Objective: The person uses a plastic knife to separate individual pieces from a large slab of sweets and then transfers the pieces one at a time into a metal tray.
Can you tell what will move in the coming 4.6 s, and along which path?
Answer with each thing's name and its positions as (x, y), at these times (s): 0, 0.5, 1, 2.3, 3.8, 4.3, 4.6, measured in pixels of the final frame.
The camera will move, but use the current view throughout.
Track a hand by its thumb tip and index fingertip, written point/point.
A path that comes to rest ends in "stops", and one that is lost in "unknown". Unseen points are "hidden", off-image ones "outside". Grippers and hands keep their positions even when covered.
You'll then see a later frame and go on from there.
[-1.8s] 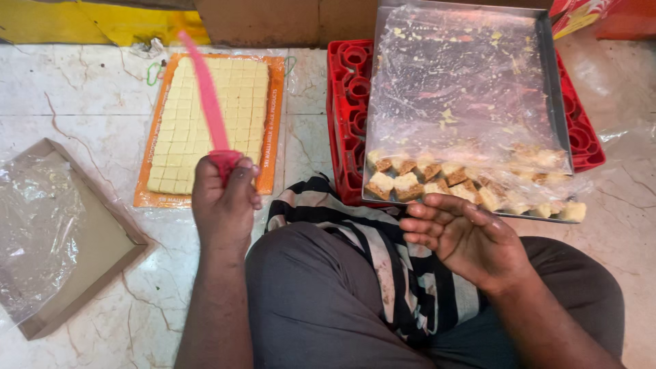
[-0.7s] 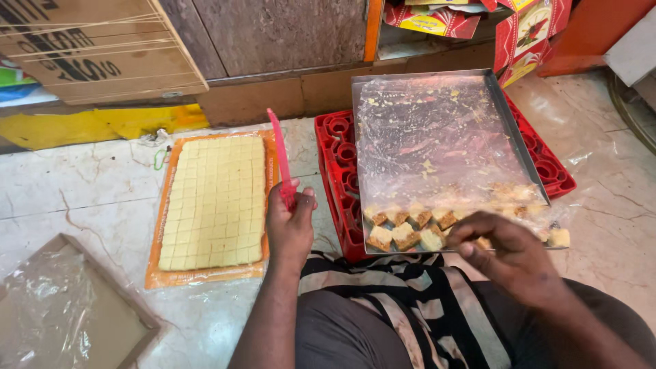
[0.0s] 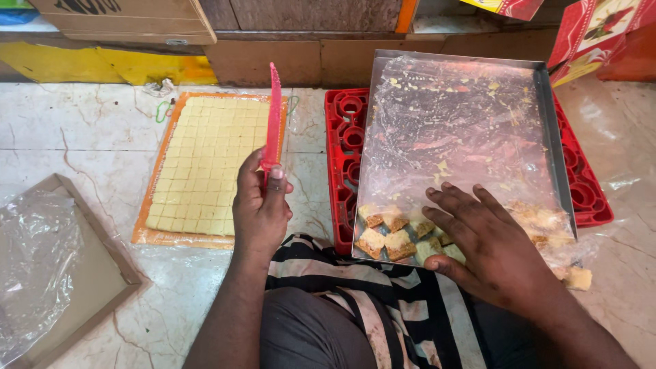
pink plastic knife: (271, 154) (202, 231) (205, 256) (157, 243) (243, 220) stops
slab of sweets on orange board: (212, 166) (212, 166) (212, 166) (226, 175) stops
metal tray: (463, 159) (410, 187) stops
left hand: (278, 169)/(268, 150) (205, 245)/(204, 240) (202, 267)/(198, 260) (164, 250)/(150, 251) (255, 224)/(257, 222) stops
right hand: (428, 265)/(428, 213) (274, 244)/(268, 238) (268, 258)/(270, 252) (311, 229)/(315, 225) (303, 229)/(309, 216) stops

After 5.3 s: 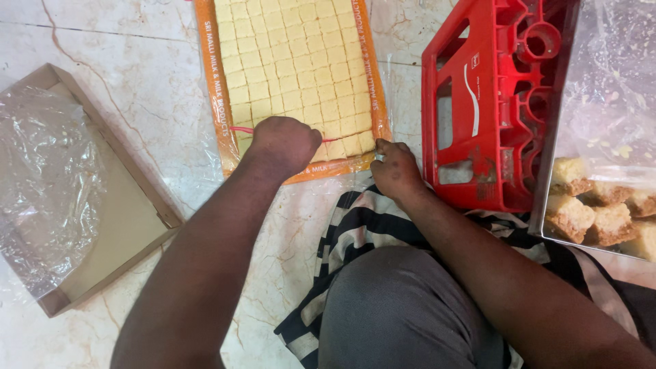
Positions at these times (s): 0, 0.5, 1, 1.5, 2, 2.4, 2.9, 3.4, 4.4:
pink plastic knife: (284, 134) (261, 140) (232, 142) (207, 145) (178, 155) (160, 171) (269, 135) (306, 130) (240, 142)
left hand: (303, 146)/(303, 147) (281, 149)/(281, 150) (251, 154)/(253, 156) (225, 156)/(230, 157) (201, 165)/(206, 164) (175, 177)/(181, 176) (282, 142)/(283, 140) (320, 139)/(320, 136) (259, 151)/(261, 152)

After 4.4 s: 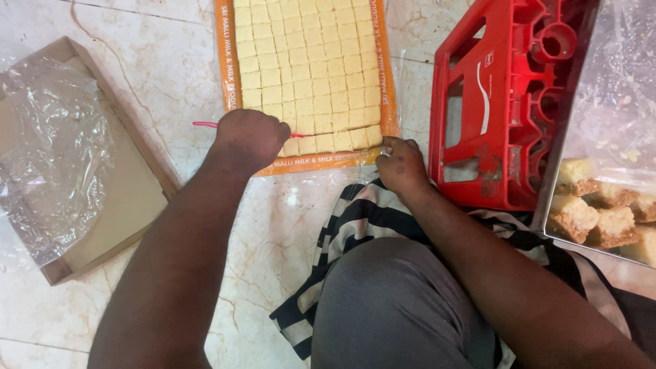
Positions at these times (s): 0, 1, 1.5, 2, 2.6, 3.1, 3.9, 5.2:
pink plastic knife: (251, 129) (222, 136) (314, 167) (239, 176) (319, 168) (319, 167) (323, 164) (326, 168)
slab of sweets on orange board: (305, 65) (305, 65) (305, 65) (283, 64) stops
left hand: (269, 139)/(271, 141) (225, 153)/(220, 144) (319, 168)/(319, 172) (221, 166)/(228, 166) (322, 182)/(318, 187) (325, 185)/(319, 188) (328, 184)/(325, 182) (325, 186)/(321, 182)
right hand: (381, 159)/(384, 140) (384, 148)/(390, 126) (392, 150)/(401, 131) (368, 159)/(363, 144) (347, 174)/(346, 152) (346, 174)/(348, 152) (344, 178)/(344, 156) (348, 167)/(354, 152)

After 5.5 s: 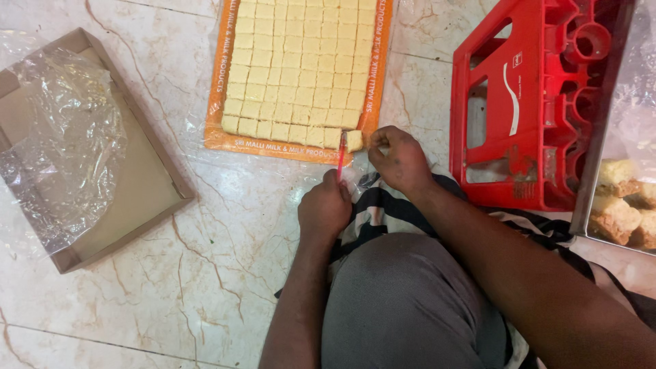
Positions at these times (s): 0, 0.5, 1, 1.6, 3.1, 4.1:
pink plastic knife: (339, 170) (338, 173) (339, 171) (336, 172) (554, 26) (543, 51)
yellow sweet cube: (355, 140) (355, 140) (355, 140) (359, 146) outside outside
left hand: (344, 184)/(336, 180) (345, 185)/(335, 177) (346, 185)/(336, 181) (347, 183)/(334, 179) (589, 36)/(558, 2) (559, 71)/(529, 61)
right hand: (371, 150)/(376, 138) (374, 138)/(376, 136) (389, 138)/(406, 109) (356, 163)/(364, 131) outside outside

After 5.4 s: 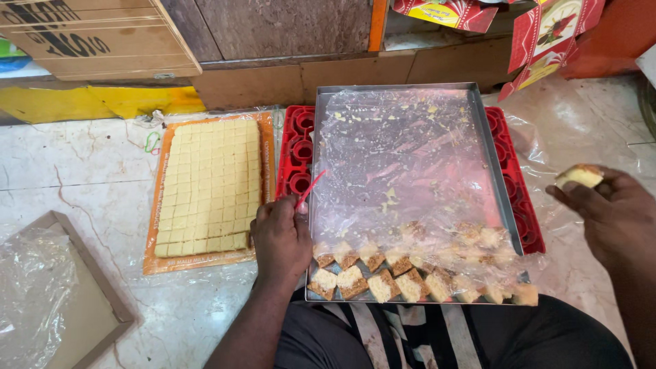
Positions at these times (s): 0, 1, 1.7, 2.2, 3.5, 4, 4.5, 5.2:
pink plastic knife: (302, 199) (281, 148) (278, 148) (291, 149) (296, 158) stops
yellow sweet cube: (579, 178) (379, 178) (384, 185) (373, 183) (345, 106) (332, 107) (328, 104) (331, 111)
left hand: (298, 211)/(294, 198) (287, 152)/(284, 154) (286, 153)/(283, 154) (297, 156)/(291, 154) (312, 168)/(299, 169) (306, 162)/(296, 162) stops
right hand: (575, 179)/(582, 169) (393, 180)/(373, 169) (407, 196)/(384, 157) (387, 193)/(365, 174) (340, 116)/(349, 92) (342, 121)/(347, 96) (330, 122)/(346, 104) (364, 128)/(363, 109)

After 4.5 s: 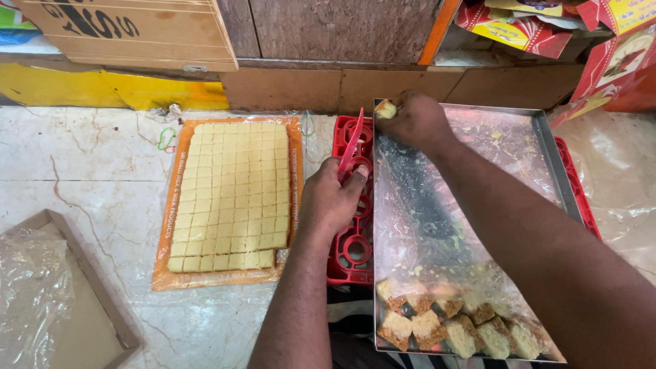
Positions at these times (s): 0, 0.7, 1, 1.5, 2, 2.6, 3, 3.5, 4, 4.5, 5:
pink plastic knife: (345, 162) (347, 167) (344, 162) (186, 205) (268, 280) (268, 277) (272, 282) (271, 284) (235, 313) (225, 322) (223, 243)
yellow sweet cube: (266, 258) (266, 258) (266, 258) (266, 258) (266, 258) (266, 258) (268, 267) (275, 269) (272, 284) (246, 277) (442, 192)
left hand: (364, 171)/(350, 174) (365, 173)/(350, 175) (353, 167)/(346, 171) (190, 209)/(193, 207) (272, 298)/(267, 300) (287, 306)/(272, 299) (275, 301)/(274, 299) (272, 307)/(271, 304) (242, 318)/(241, 313) (225, 317)/(233, 315) (222, 233)/(224, 227)
right hand: (379, 127)/(396, 108) (415, 136)/(415, 116) (423, 135)/(421, 116) (261, 181)/(231, 128) (284, 274)/(285, 267) (287, 286)/(293, 260) (283, 291)/(291, 255) (290, 283)/(295, 254) (282, 294)/(291, 273) (256, 273)/(257, 255) (437, 210)/(439, 176)

